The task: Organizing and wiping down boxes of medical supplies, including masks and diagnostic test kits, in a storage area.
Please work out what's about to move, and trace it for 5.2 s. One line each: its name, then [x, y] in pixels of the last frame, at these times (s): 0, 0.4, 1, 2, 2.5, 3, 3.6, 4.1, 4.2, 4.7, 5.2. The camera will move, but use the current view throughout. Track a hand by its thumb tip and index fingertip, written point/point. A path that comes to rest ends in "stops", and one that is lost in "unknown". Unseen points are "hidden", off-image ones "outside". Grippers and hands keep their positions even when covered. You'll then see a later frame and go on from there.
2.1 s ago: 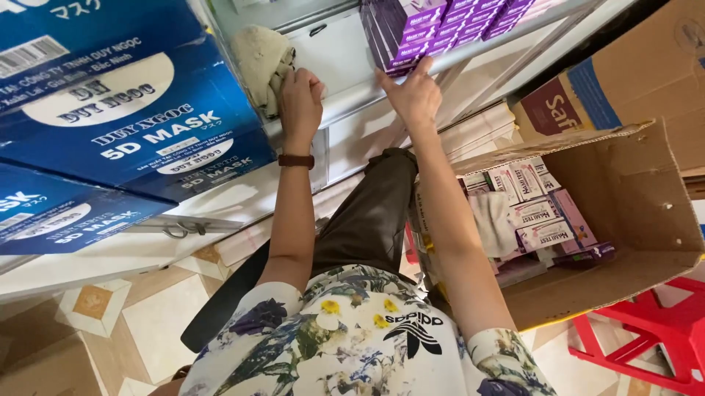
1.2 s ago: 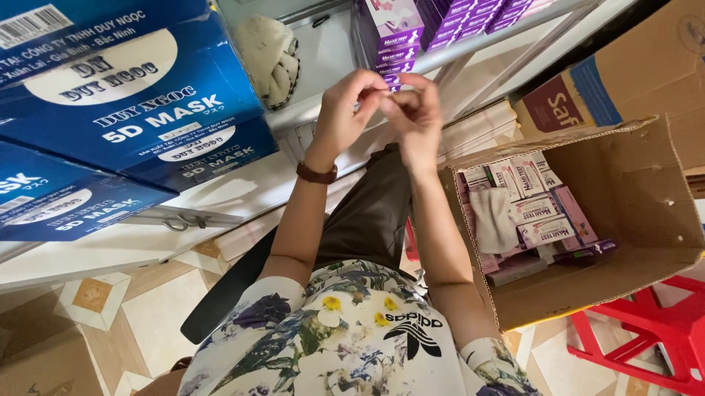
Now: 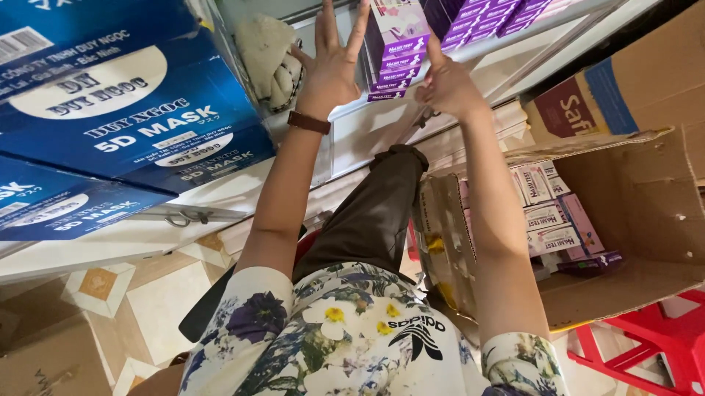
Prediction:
stack of purple test kit boxes: [395, 46] [399, 49] [393, 42] [370, 1] [366, 11] [376, 12] [376, 7] [382, 4] [379, 3] [372, 11] [365, 9]
left hand: [352, 85]/[367, 7] [357, 90]/[367, 12] [355, 61]/[364, 14] [363, 44]/outside [355, 47]/outside [385, 30]/outside [358, 21]/outside [364, 54]/[325, 14] [362, 56]/[322, 17] [358, 78]/[351, 76] [354, 56]/[359, 53]
right hand: [419, 93]/[425, 27] [408, 95]/[426, 34] [402, 89]/[423, 21] [377, 68]/[384, 34] [382, 17]/outside [385, 42]/outside [401, 37]/outside [381, 49]/[412, 23] [380, 49]/[412, 24] [387, 67]/[389, 53] [379, 67]/[376, 55]

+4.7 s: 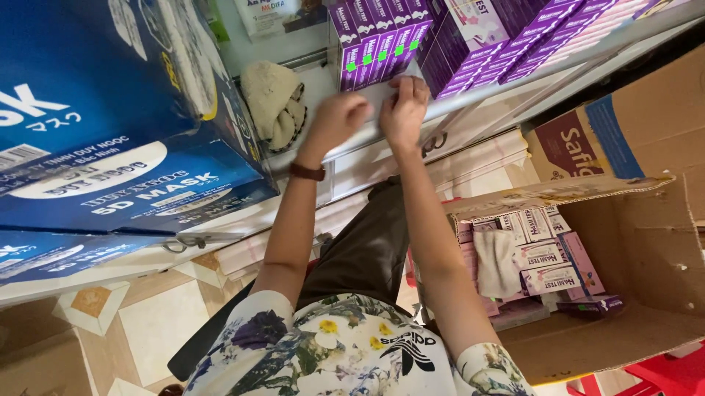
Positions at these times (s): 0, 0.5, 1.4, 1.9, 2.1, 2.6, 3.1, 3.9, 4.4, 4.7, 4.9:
stack of purple test kit boxes: [380, 40] [373, 38] [369, 49] [361, 51] [358, 53] [361, 48] [361, 45] [363, 43] [384, 56] [384, 72] [405, 77]
left hand: [364, 104]/[357, 102] [361, 83]/[366, 80] [348, 80]/[321, 21] [345, 83]/[321, 35] [342, 83]/[321, 43] [347, 86]/[322, 36] [341, 80]/[324, 35] [349, 79]/[322, 25] [363, 94]/[336, 48] [373, 105]/[371, 79] [387, 119]/[395, 114]
right hand: [393, 93]/[396, 81] [385, 92]/[382, 81] [418, 57]/[408, 26] [406, 59]/[394, 32] [401, 56]/[390, 32] [404, 58]/[389, 47] [408, 51]/[387, 47] [408, 51]/[404, 31] [404, 95]/[404, 78] [428, 116]/[405, 90] [427, 127]/[421, 101]

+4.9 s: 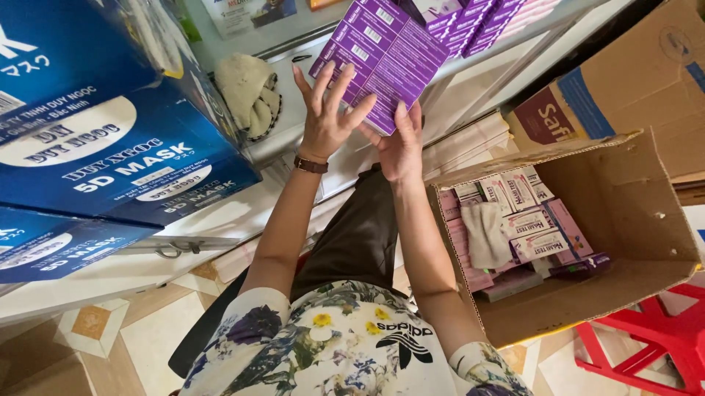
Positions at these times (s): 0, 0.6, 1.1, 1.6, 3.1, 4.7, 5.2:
stack of purple test kit boxes: [380, 61] [441, 77] [429, 75] [431, 76] [395, 87] outside hidden
left hand: [369, 105]/[374, 96] [368, 112]/[370, 49] [373, 102]/[368, 55] [374, 105]/[370, 53] [344, 80]/[361, 62] [424, 5]/outside [410, 23]/[415, 11]
right hand: [405, 105]/[398, 83] [449, 134]/[471, 84] [435, 129]/[466, 86] [441, 127]/[462, 89] [420, 147]/[439, 98] outside unknown

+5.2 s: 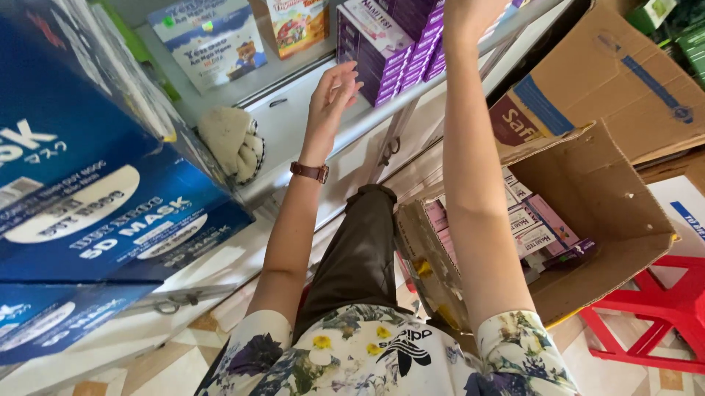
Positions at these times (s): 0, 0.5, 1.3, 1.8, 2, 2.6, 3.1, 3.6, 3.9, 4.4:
white wiping cloth: [483, 249] [483, 249] [465, 217] [487, 227] [550, 230] [589, 272] [603, 282] [595, 288] [562, 255] [516, 229]
purple and white HamiTest box: [572, 253] [572, 253] [572, 253] [572, 253] [572, 253] [572, 253] [572, 253] [552, 248] [585, 223] [517, 208]
open cardboard carton: [536, 235] [536, 235] [536, 235] [536, 235] [508, 238] [502, 243] stops
left hand: [349, 80]/[353, 65] [398, 129]/[399, 113] [451, 202]/[464, 177] [447, 206]/[461, 181] [446, 209]/[461, 182] [420, 191]/[438, 183] [515, 244]/[534, 242] [520, 252]/[550, 229] [529, 234]/[569, 210] [493, 195]/[501, 200]

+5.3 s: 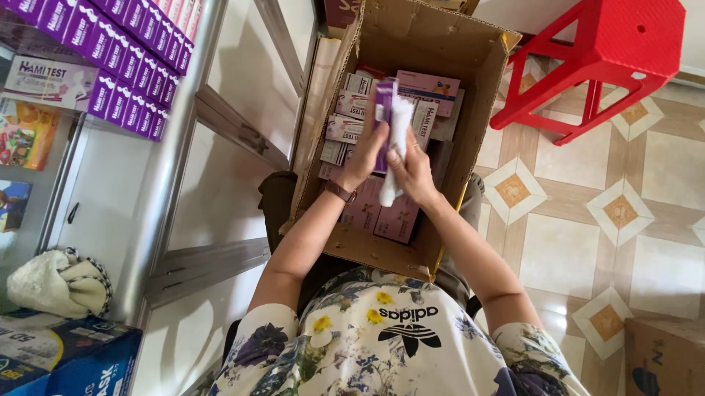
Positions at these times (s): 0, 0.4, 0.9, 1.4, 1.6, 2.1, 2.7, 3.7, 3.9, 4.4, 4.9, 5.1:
white wiping cloth: [398, 143] [375, 150] [425, 140] [410, 117] [390, 136] [386, 145] [431, 146] [443, 127] [440, 128] [440, 126] [445, 128] [446, 128]
purple and white HamiTest box: [384, 121] [368, 105] [407, 131] [395, 144] [388, 112] [372, 111] [385, 114] [385, 85] [363, 75] [163, 153] [163, 145] [166, 144]
left hand: [385, 129]/[379, 88] [353, 108]/[347, 77] [399, 140]/[388, 96] [382, 134]/[394, 107] [363, 115]/[379, 90] [358, 101]/[388, 97] [383, 116]/[384, 79] [375, 93]/[381, 80] [355, 88]/[361, 82] [172, 166]/[154, 168] [139, 145]/[125, 156] [141, 145]/[143, 157]
right hand: [392, 151]/[400, 121] [390, 165]/[375, 144] [426, 133]/[441, 109] [399, 142]/[403, 118] [394, 156]/[389, 134] [397, 161]/[382, 148] [440, 137]/[440, 118] [453, 115]/[452, 99] [451, 115]/[449, 98] [446, 113]/[441, 97] [454, 113]/[447, 99] [455, 112]/[447, 98]

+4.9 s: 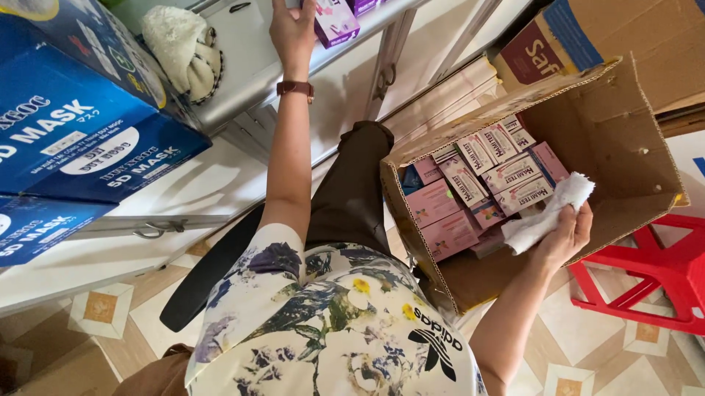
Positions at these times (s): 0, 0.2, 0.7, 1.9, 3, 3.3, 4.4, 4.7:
white wiping cloth: [549, 212] [549, 213] [575, 226] [558, 214] [501, 189] [511, 193] [543, 196] [504, 186]
purple and white HamiTest box: [464, 180] [464, 180] [464, 180] [523, 186] [522, 148] [523, 144] [539, 189] [551, 157]
left hand: outside outside/[299, 8] [507, 95]/[515, 85] [501, 207]/[532, 170] [518, 117]/[545, 143] [531, 121]/[535, 124] [539, 180]/[563, 165] [534, 147]/[552, 125]
right hand: [569, 209]/[574, 194] [570, 209]/[575, 193] [593, 230]/[608, 221] [559, 222]/[576, 207] [485, 209]/[502, 187] [500, 214]/[509, 192] [522, 202]/[547, 189] [495, 201]/[500, 184]

